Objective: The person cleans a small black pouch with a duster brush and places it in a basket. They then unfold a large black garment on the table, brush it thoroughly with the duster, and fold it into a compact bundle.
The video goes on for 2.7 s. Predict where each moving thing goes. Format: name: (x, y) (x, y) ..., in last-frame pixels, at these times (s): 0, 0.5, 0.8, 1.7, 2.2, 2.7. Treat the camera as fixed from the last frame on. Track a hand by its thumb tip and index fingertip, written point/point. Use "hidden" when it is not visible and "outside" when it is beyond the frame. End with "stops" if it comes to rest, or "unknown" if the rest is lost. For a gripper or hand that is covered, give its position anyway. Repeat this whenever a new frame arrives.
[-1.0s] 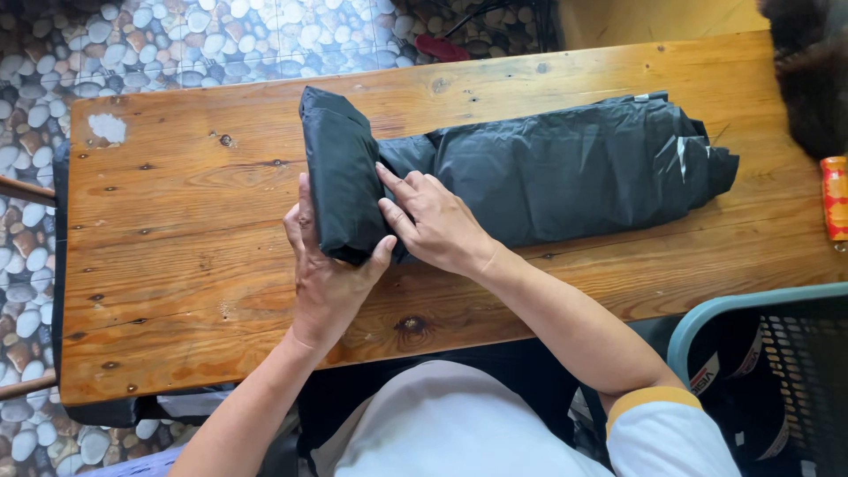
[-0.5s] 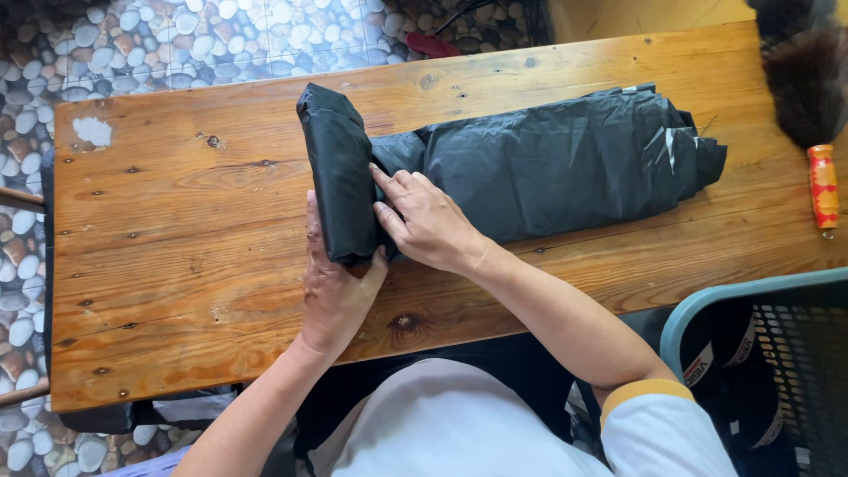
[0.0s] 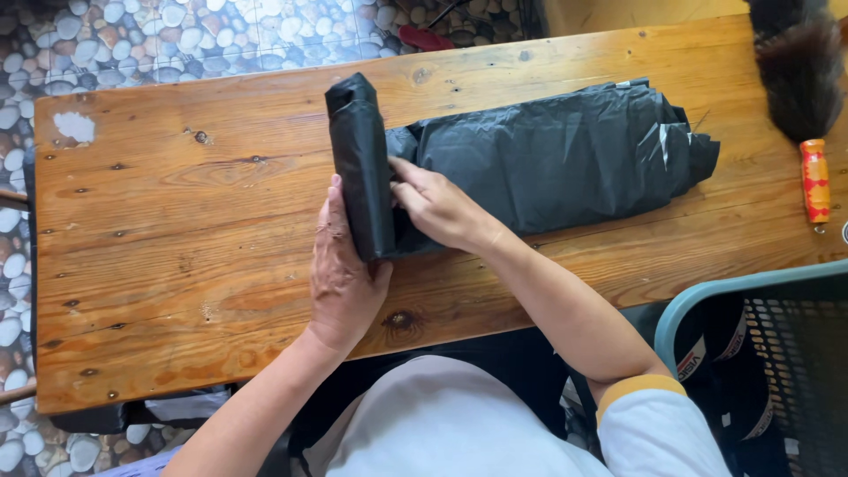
left hand: (382, 258)/(334, 187) (400, 250)/(415, 193) (427, 257)/(414, 185) (417, 190)/(411, 130) (416, 196)/(411, 138) (419, 187)/(411, 134)
right hand: (390, 180)/(369, 157) (423, 177)/(444, 119) (435, 178)/(440, 122) (397, 168)/(412, 115) (401, 173)/(412, 124) (401, 173)/(414, 121)

